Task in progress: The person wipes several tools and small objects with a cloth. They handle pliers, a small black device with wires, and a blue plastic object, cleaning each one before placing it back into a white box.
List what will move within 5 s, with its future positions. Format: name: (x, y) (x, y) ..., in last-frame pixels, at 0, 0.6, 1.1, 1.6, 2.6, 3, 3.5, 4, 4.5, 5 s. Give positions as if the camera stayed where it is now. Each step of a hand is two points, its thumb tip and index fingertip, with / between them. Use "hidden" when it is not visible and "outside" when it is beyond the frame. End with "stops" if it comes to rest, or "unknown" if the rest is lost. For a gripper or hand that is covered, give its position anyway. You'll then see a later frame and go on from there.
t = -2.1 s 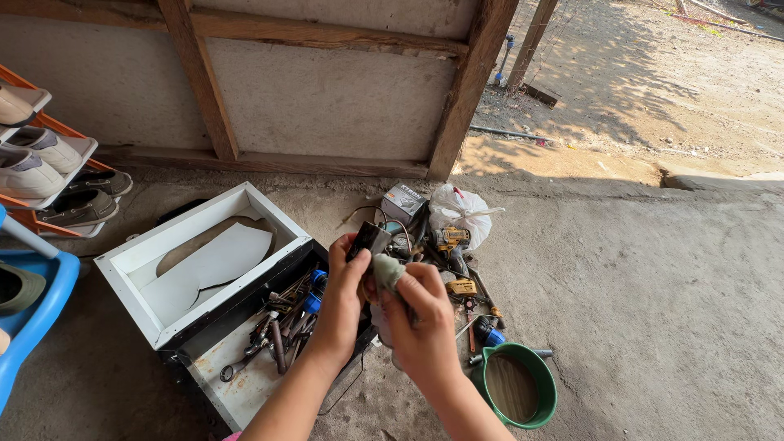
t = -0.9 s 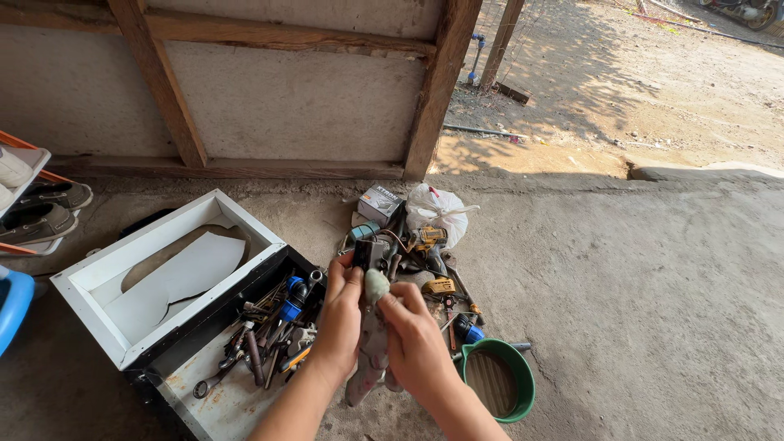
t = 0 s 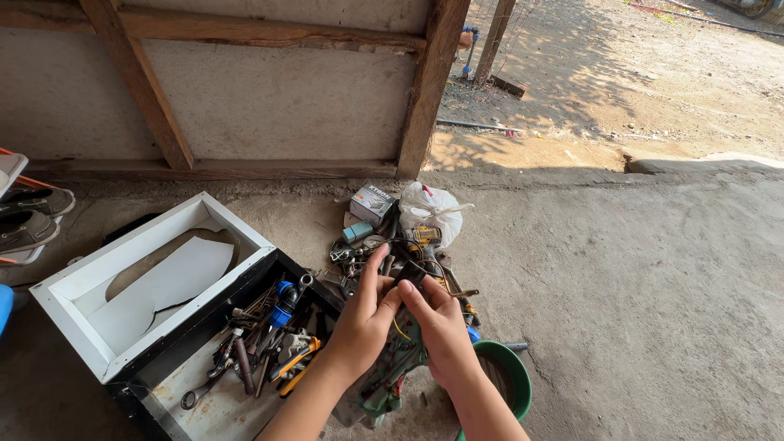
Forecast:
small black device with wires: (409, 284) (449, 261) (396, 273) (343, 251) (351, 276) (371, 284) (363, 296) (363, 276) (363, 294) (404, 275)
grey-green patterned cloth glove: (394, 361) (413, 326) (393, 340) (397, 264) (379, 322) (393, 317) (386, 337) (378, 335) (384, 331) (389, 364)
left hand: (400, 287)/(386, 244) (401, 318)/(392, 303) (389, 302)/(379, 263) (340, 274)/(330, 236) (354, 292)/(352, 257) (378, 303)/(372, 264) (377, 310)/(367, 274) (373, 287)/(356, 258) (375, 300)/(369, 263) (387, 319)/(409, 285)
right hand: (412, 284)/(400, 282) (463, 260)/(437, 260) (416, 278)/(393, 274) (394, 281)/(399, 261) (380, 300)/(385, 275) (380, 300)/(388, 271) (390, 317)/(389, 289) (395, 331)/(384, 319) (403, 311)/(398, 282) (423, 279)/(400, 274)

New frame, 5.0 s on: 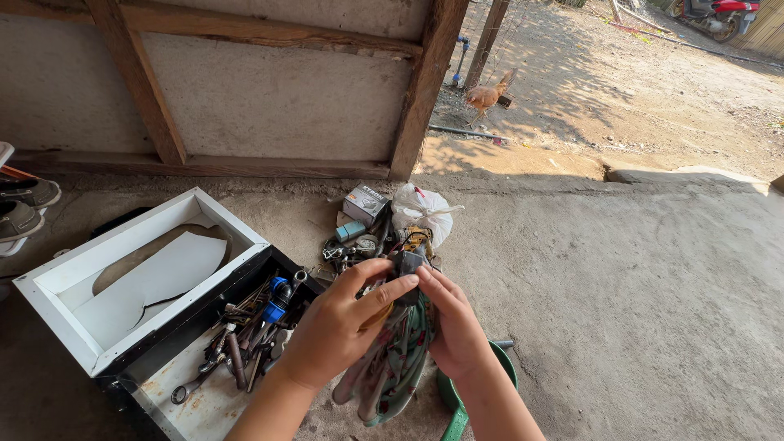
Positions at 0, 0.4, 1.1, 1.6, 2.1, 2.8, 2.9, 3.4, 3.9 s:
small black device with wires: (408, 267) (394, 272) (340, 274) (334, 279) (357, 288) (326, 282) (316, 273) (356, 281) (350, 273)
grey-green patterned cloth glove: (392, 353) (395, 339) (359, 312) (359, 335) (388, 330) (406, 338) (417, 331) (374, 328) (362, 308)
left hand: (392, 308)/(415, 274) (385, 292)/(386, 272) (326, 271)/(348, 264) (308, 261)/(335, 263) (347, 268)/(347, 297) (317, 266)/(340, 283) (304, 253)/(317, 278) (348, 258)/(357, 264) (333, 257)/(357, 266)
right hand: (425, 271)/(402, 267) (399, 281)/(390, 266) (354, 306)/(362, 281) (371, 306)/(371, 287) (379, 294)/(381, 286) (403, 304)/(404, 293) (417, 301)/(415, 292) (369, 305)/(380, 281) (361, 311)/(369, 305)

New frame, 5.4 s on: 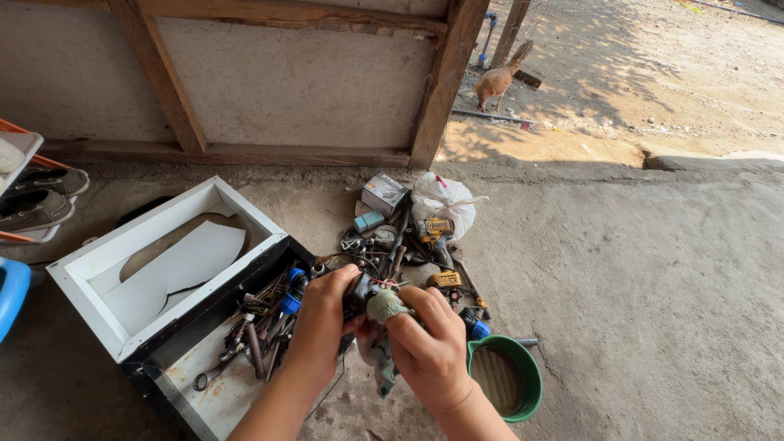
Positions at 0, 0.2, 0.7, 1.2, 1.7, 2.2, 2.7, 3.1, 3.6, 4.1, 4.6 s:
small black device with wires: (359, 292) (357, 290) (362, 294) (380, 316) (382, 337) (363, 296) (379, 310) (402, 336) (405, 304) (394, 278) (376, 299)
grey-green patterned cloth glove: (382, 331) (375, 329) (389, 343) (393, 364) (400, 366) (431, 333) (407, 358) (437, 358) (435, 325) (441, 350) (401, 357)
left hand: (348, 267)/(364, 292) (345, 266)/(363, 293) (352, 269)/(364, 298) (373, 293)/(383, 320) (378, 309)/(374, 330) (364, 272)/(380, 308) (380, 285)/(394, 314) (404, 310)/(415, 341) (383, 283)/(406, 294) (380, 248)/(402, 276) (374, 270)/(377, 300)
right hand: (390, 320)/(387, 310) (384, 318)/(381, 307) (389, 303)/(392, 290) (396, 311)/(394, 307) (432, 294)/(427, 296) (448, 279)/(445, 275) (397, 342)/(414, 321) (435, 355)/(436, 343) (436, 330)/(435, 318) (452, 309)/(462, 297) (396, 310)/(407, 310)

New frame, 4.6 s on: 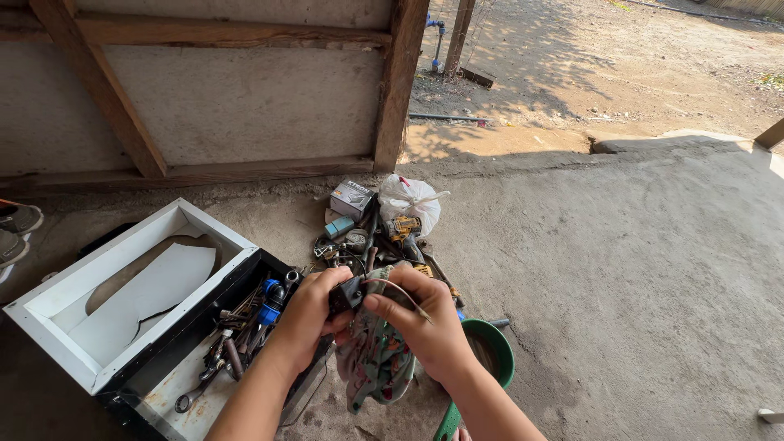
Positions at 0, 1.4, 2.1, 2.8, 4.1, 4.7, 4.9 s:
small black device with wires: (347, 295) (319, 277) (321, 272) (343, 265) (331, 295) (331, 278) (318, 267)
grey-green patterned cloth glove: (375, 345) (338, 312) (344, 324) (358, 305) (361, 323) (389, 295) (394, 289)
left hand: (342, 268)/(348, 295) (294, 258)/(320, 274) (288, 251)/(317, 255) (350, 277)/(338, 248) (343, 310)/(339, 274) (338, 292)/(327, 261) (328, 276)/(314, 247)
right hand: (366, 302)/(377, 300) (333, 301)/(345, 287) (349, 274)/(354, 264) (363, 274)/(363, 268) (346, 289)/(346, 270) (433, 245)/(410, 230) (419, 259)/(405, 233)

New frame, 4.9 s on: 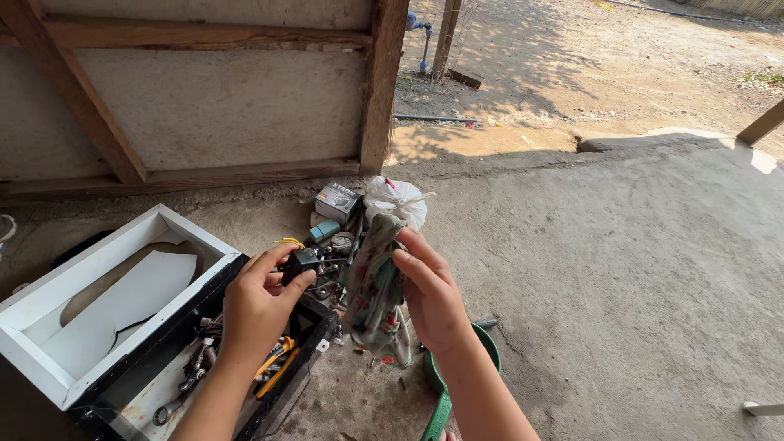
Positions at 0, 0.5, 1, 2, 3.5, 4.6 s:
small black device with wires: (301, 265) (349, 276) (324, 270) (348, 269) (339, 277) (330, 259)
grey-green patterned cloth glove: (377, 284) (372, 288) (367, 293) (363, 262) (391, 294) (403, 263)
left hand: (312, 273)/(297, 244) (358, 284)/(368, 254) (329, 263)/(334, 244) (360, 283)/(345, 253) (358, 288)/(343, 251) (321, 282)/(314, 248)
right hand: (402, 253)/(387, 228) (383, 261)/(378, 239) (389, 272)/(394, 262) (387, 245)/(370, 221) (404, 245)/(390, 240) (443, 237)/(418, 229)

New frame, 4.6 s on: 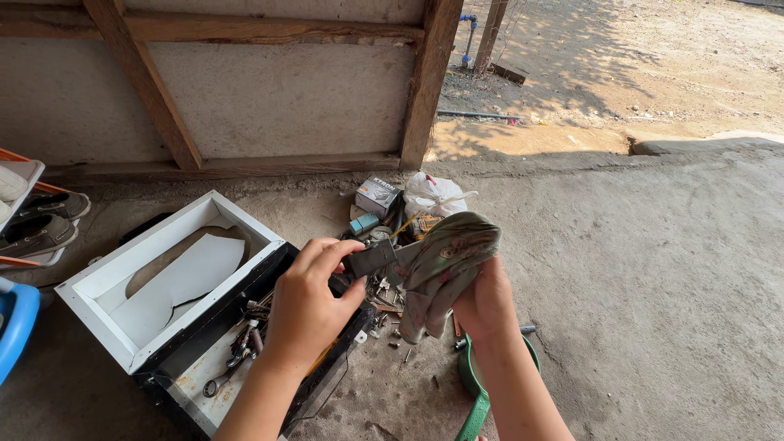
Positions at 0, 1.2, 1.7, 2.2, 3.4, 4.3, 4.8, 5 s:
small black device with wires: (371, 258) (329, 225) (343, 235) (391, 257) (403, 256) (401, 259) (400, 261) (396, 255)
grey-green patterned cloth glove: (441, 267) (373, 315) (407, 285) (397, 310) (417, 307) (416, 298) (422, 304) (403, 306)
left hand: (361, 281)/(357, 247) (313, 238)/(330, 237) (319, 246)/(343, 249) (381, 270)/(398, 282) (391, 280)/(389, 262) (408, 299)/(398, 257) (397, 285)/(381, 246) (387, 283)/(375, 238)
right hand: (484, 242)/(458, 233) (407, 268)/(394, 245) (420, 258)/(424, 225) (406, 272)/(414, 240) (438, 268)/(427, 246) (421, 280)/(434, 252) (454, 266)/(428, 259) (414, 275)/(398, 267)

